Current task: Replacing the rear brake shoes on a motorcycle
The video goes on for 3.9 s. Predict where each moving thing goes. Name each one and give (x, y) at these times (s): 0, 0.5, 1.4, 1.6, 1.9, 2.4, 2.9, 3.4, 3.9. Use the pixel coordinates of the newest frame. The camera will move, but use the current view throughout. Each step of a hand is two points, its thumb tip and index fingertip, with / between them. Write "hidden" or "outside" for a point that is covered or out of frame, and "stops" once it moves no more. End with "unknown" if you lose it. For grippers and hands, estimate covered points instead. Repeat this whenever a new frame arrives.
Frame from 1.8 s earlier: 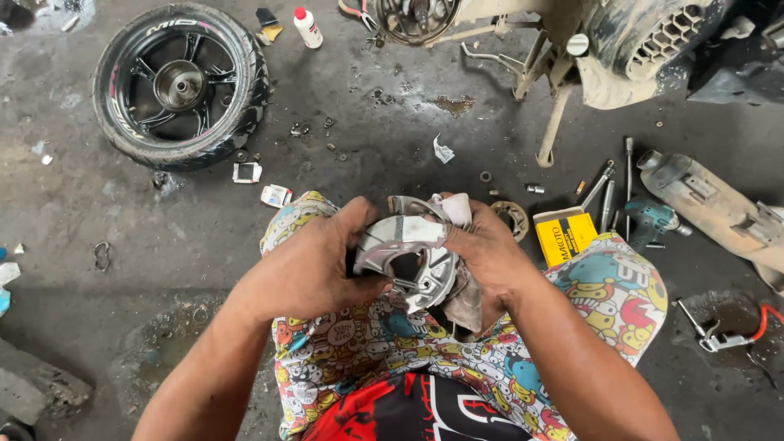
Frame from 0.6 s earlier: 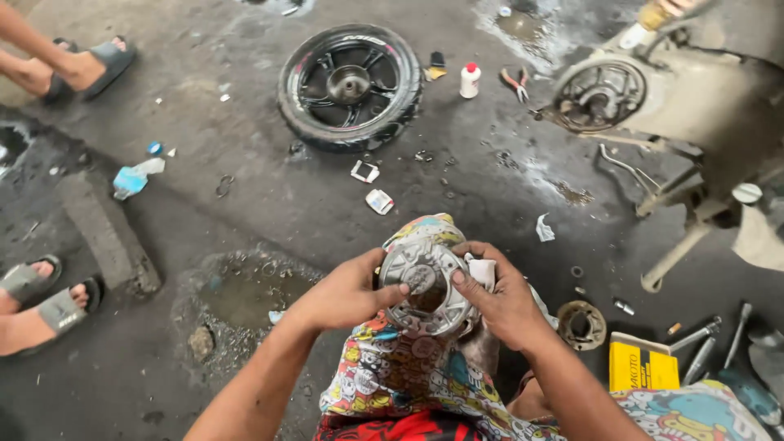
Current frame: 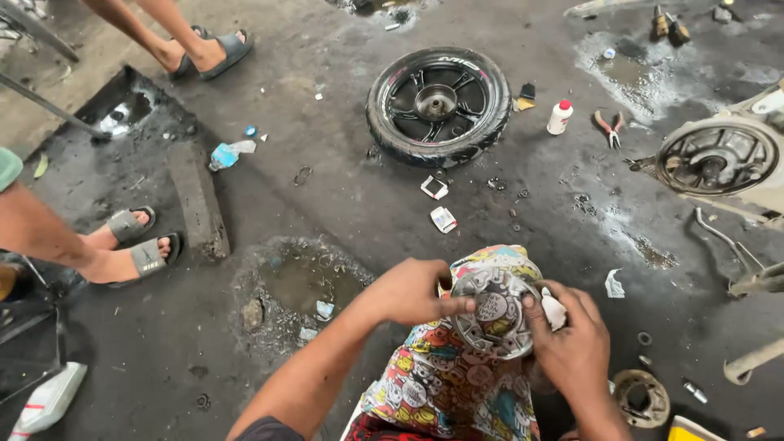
dirty white rag: (551, 315) (580, 324) (543, 332) (549, 326) (540, 348) (528, 340) (515, 344) (515, 345) (555, 338)
left hand: (475, 305)/(450, 289) (455, 265)/(467, 239) (474, 276)/(478, 258) (477, 294)/(481, 262) (474, 291)/(485, 266) (473, 297)/(487, 270) (474, 298)/(487, 271) (477, 303)/(491, 277) (481, 304)/(487, 278)
right hand: (528, 301)/(539, 286) (565, 294)/(569, 289) (536, 308)/(532, 304) (538, 304)/(535, 299) (535, 311)/(532, 301) (524, 312)/(522, 304) (512, 310)/(511, 306) (509, 309)/(511, 305) (532, 312)/(542, 294)

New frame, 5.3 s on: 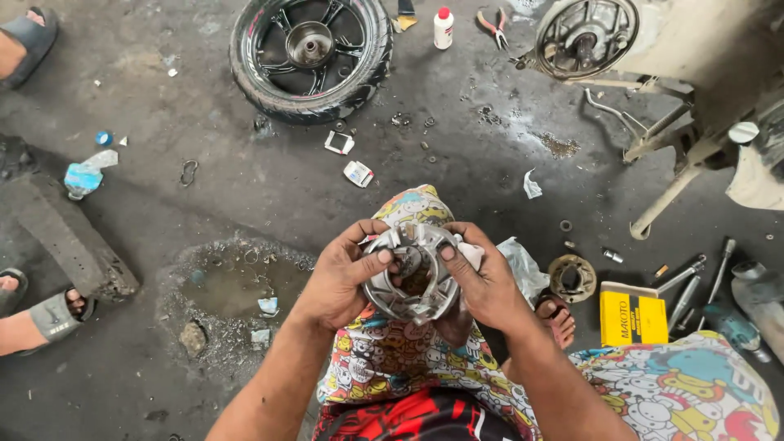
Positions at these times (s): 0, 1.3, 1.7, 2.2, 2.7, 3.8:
silver brake shoe pair with springs: (412, 272) (419, 259) (416, 271) (421, 279) (415, 286) (393, 296)
dirty white rag: (463, 279) (468, 273) (467, 273) (475, 276) (466, 279) (490, 243)
left hand: (391, 255)/(387, 230) (412, 263)/(397, 240) (405, 256)/(400, 234) (410, 254)/(408, 231) (418, 268)/(417, 251) (383, 281)/(382, 268)
right hand: (446, 250)/(439, 232) (432, 261)/(441, 237) (427, 267)/(438, 237) (438, 265)/(447, 239) (436, 273)/(443, 248) (494, 226)/(483, 212)

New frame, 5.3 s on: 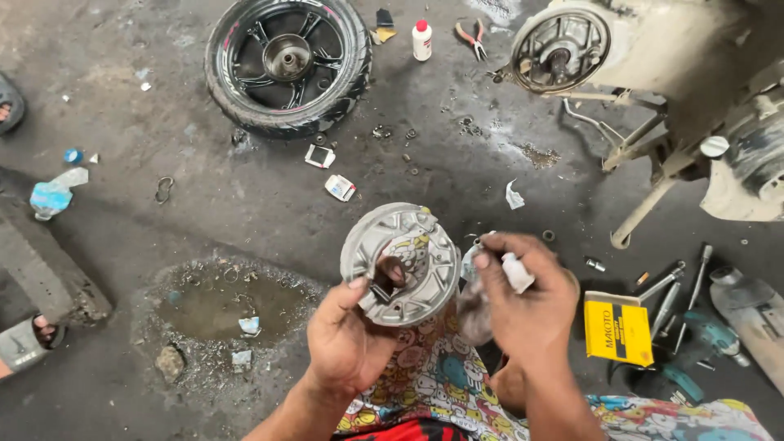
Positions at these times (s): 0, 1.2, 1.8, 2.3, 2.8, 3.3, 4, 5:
silver brake shoe pair with springs: (401, 265) (393, 305) (402, 307) (404, 319) (403, 322) (403, 327) (401, 337) (409, 341)
dirty white rag: (492, 292) (419, 318) (458, 311) (453, 319) (444, 330) (475, 329) (460, 332) (471, 345)
left hand: (365, 282)/(400, 252) (377, 313)/(393, 269) (407, 280)/(400, 275) (409, 291)/(399, 280) (409, 299)/(396, 282) (408, 308)/(394, 291) (401, 326)/(388, 299) (427, 315)/(404, 301)
right hand: (480, 260)/(487, 247) (421, 312)/(406, 289) (432, 306)/(436, 270) (428, 307)/(431, 280) (431, 309)/(423, 306) (437, 319)/(446, 297) (434, 348)/(422, 329) (446, 335)/(460, 325)

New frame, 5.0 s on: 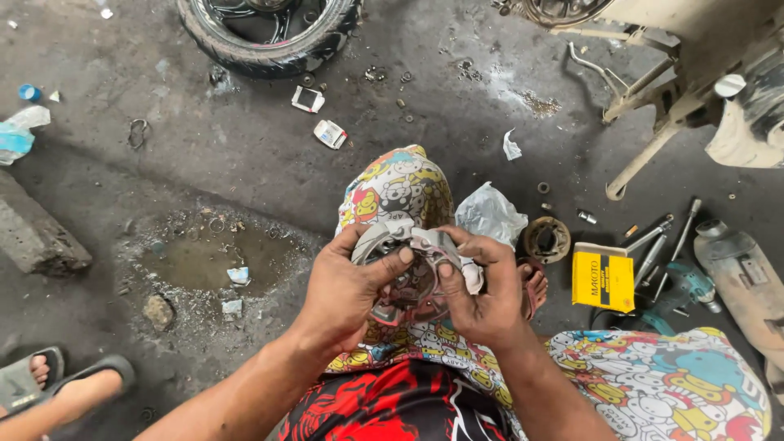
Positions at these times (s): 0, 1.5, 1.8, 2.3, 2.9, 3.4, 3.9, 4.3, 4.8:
silver brake shoe pair with springs: (405, 272) (447, 290) (477, 269) (495, 280) (507, 264) (513, 255) (495, 225) (493, 240) (493, 212)
dirty white rag: (470, 274) (512, 314) (529, 341) (573, 304) (561, 287) (563, 281) (540, 295) (620, 285) (646, 251)
left hand: (425, 245)/(401, 232) (439, 263)/(441, 259) (453, 338)/(466, 255) (486, 227)/(480, 246) (501, 275)/(508, 247) (520, 258)/(513, 202) (451, 200)/(476, 215) (460, 202)/(480, 210) (468, 212)/(471, 215)
right hand: (444, 265)/(459, 255) (480, 272)/(473, 238) (515, 249)/(508, 228) (541, 274)/(540, 231) (515, 278)/(527, 252) (531, 264)/(539, 252) (504, 278)/(516, 244) (648, 239)/(661, 222) (645, 243)/(638, 230)

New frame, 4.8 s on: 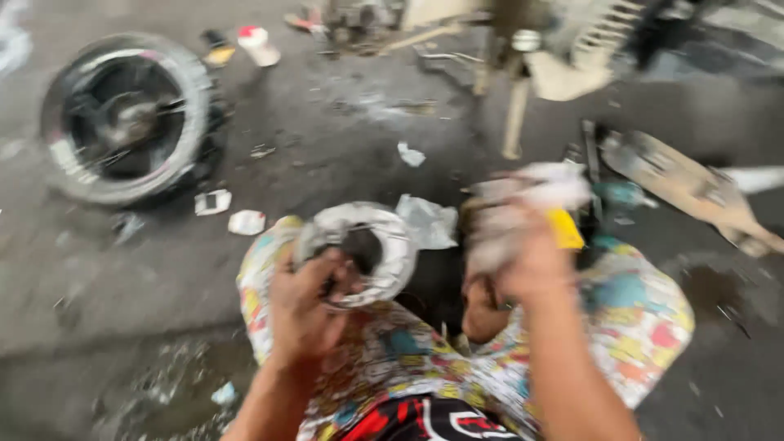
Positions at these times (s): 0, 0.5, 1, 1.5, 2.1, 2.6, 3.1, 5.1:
silver brake shoe pair with springs: (358, 255) (381, 233) (374, 166) (407, 174) (426, 171) (402, 174) (226, 178) (239, 182)
dirty white rag: (521, 211) (490, 208) (776, 241) (587, 225) (490, 134) (436, 134) (223, 215) (250, 199)
red-handled pliers: (306, 22) (306, 22) (306, 22) (306, 22) (306, 22) (306, 22) (306, 22) (330, 143)
left hand: (336, 267)/(339, 269) (357, 220)/(353, 229) (342, 142)/(354, 153) (391, 177)/(383, 151) (402, 148)/(406, 173) (395, 155)/(398, 162) (202, 176)/(230, 174) (244, 194)/(243, 175)
right hand: (515, 205)/(508, 195) (488, 193)/(497, 175) outside (576, 236)/(587, 233) (458, 159)/(476, 134) (415, 161)/(421, 130) (228, 212)/(207, 177) (337, 115)/(332, 121)

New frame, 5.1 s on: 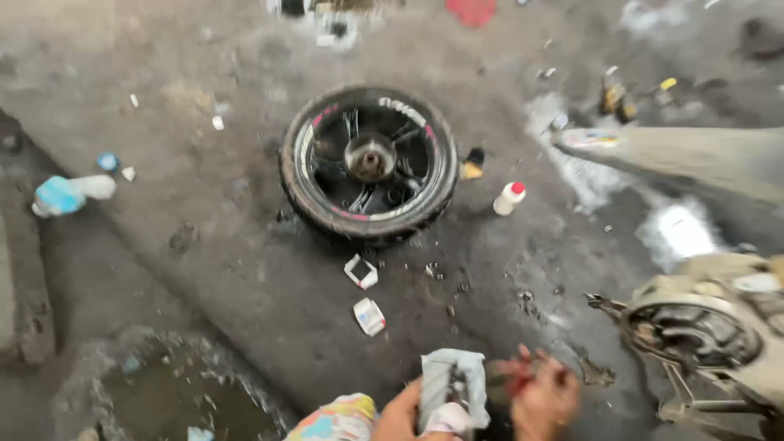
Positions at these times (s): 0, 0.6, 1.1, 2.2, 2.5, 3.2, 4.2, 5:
silver brake shoe pair with springs: (451, 390) outside outside (656, 391) (723, 439) (648, 440) (650, 424) (633, 376)
dirty white rag: (447, 420) outside outside outside outside outside outside (613, 422)
red-handled pliers: (521, 371) outside outside outside outside outside outside outside
left hand: (455, 424)/(453, 373) outside outside outside/(663, 366) outside/(721, 407) outside outside/(620, 353) (661, 381)/(639, 373)
right hand: (552, 359)/(540, 355) outside outside outside outside outside outside outside

